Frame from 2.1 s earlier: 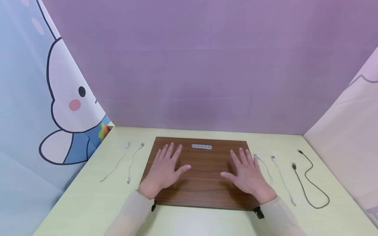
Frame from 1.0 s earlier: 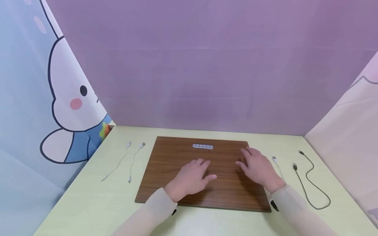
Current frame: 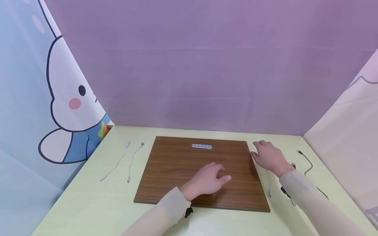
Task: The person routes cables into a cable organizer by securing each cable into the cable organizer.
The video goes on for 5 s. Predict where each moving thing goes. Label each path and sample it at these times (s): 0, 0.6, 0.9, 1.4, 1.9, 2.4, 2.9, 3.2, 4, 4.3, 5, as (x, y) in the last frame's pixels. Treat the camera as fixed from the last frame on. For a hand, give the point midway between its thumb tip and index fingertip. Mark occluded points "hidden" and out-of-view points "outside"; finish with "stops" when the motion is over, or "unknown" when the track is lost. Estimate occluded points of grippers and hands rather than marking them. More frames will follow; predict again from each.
short white USB cable: (269, 176) (269, 176) (269, 176) (265, 170) (267, 169) (265, 166) (262, 163) (262, 161) (255, 156) (253, 155) (247, 152)
left hand: (227, 173) (240, 179) (245, 181) (250, 182) (254, 182) (258, 182) (263, 183) (262, 179) (263, 177) (259, 182) (245, 183)
right hand: (252, 149) (254, 149) (255, 152) (255, 157) (256, 156) (257, 152) (258, 149) (257, 148) (255, 146) (254, 146) (245, 146)

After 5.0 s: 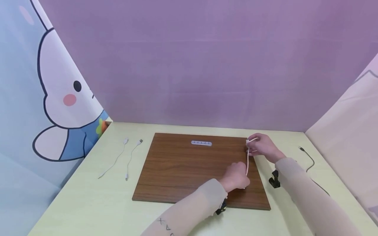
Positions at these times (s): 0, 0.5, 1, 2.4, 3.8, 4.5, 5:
short white USB cable: (248, 164) (242, 163) (233, 161) (210, 159) (202, 154) stops
left hand: (245, 182) (239, 178) (232, 182) (210, 176) (202, 171) stops
right hand: (246, 143) (240, 141) (231, 141) (210, 136) (199, 135) stops

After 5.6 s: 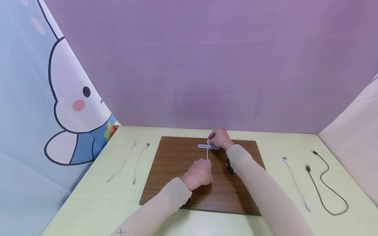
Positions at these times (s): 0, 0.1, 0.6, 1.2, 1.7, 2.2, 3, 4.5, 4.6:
right hand: (207, 140) (207, 140) (208, 140) (213, 142) (227, 146) (238, 147) (265, 143) unknown

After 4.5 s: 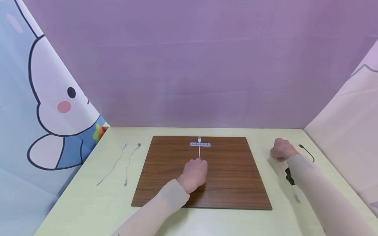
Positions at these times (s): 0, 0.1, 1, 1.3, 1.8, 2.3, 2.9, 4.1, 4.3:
short white USB cable: hidden (284, 174) (277, 173) (275, 172) (270, 171) (265, 168) (250, 159) (234, 153) (231, 153)
left hand: (202, 174) (202, 174) (200, 173) (199, 173) (201, 170) (204, 169) (235, 168) (235, 166) (231, 164)

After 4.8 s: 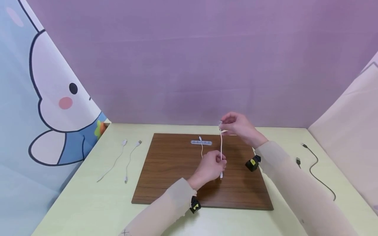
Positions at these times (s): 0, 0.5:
left hand: (225, 162) (216, 165)

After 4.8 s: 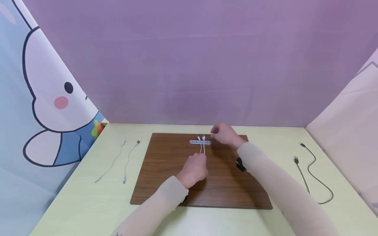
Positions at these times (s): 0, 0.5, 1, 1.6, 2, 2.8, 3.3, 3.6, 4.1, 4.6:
long black USB cable: (331, 192) (331, 192) (331, 192) (331, 192) (331, 192) (312, 189) (302, 187) (301, 192) (290, 190) (278, 185)
left hand: (203, 169) (203, 171) (203, 170) (204, 169) (204, 169) (205, 169) (204, 170) (204, 171) (206, 167) (218, 166)
right hand: (211, 134) (227, 136) (252, 138) (281, 144) (293, 154) unknown

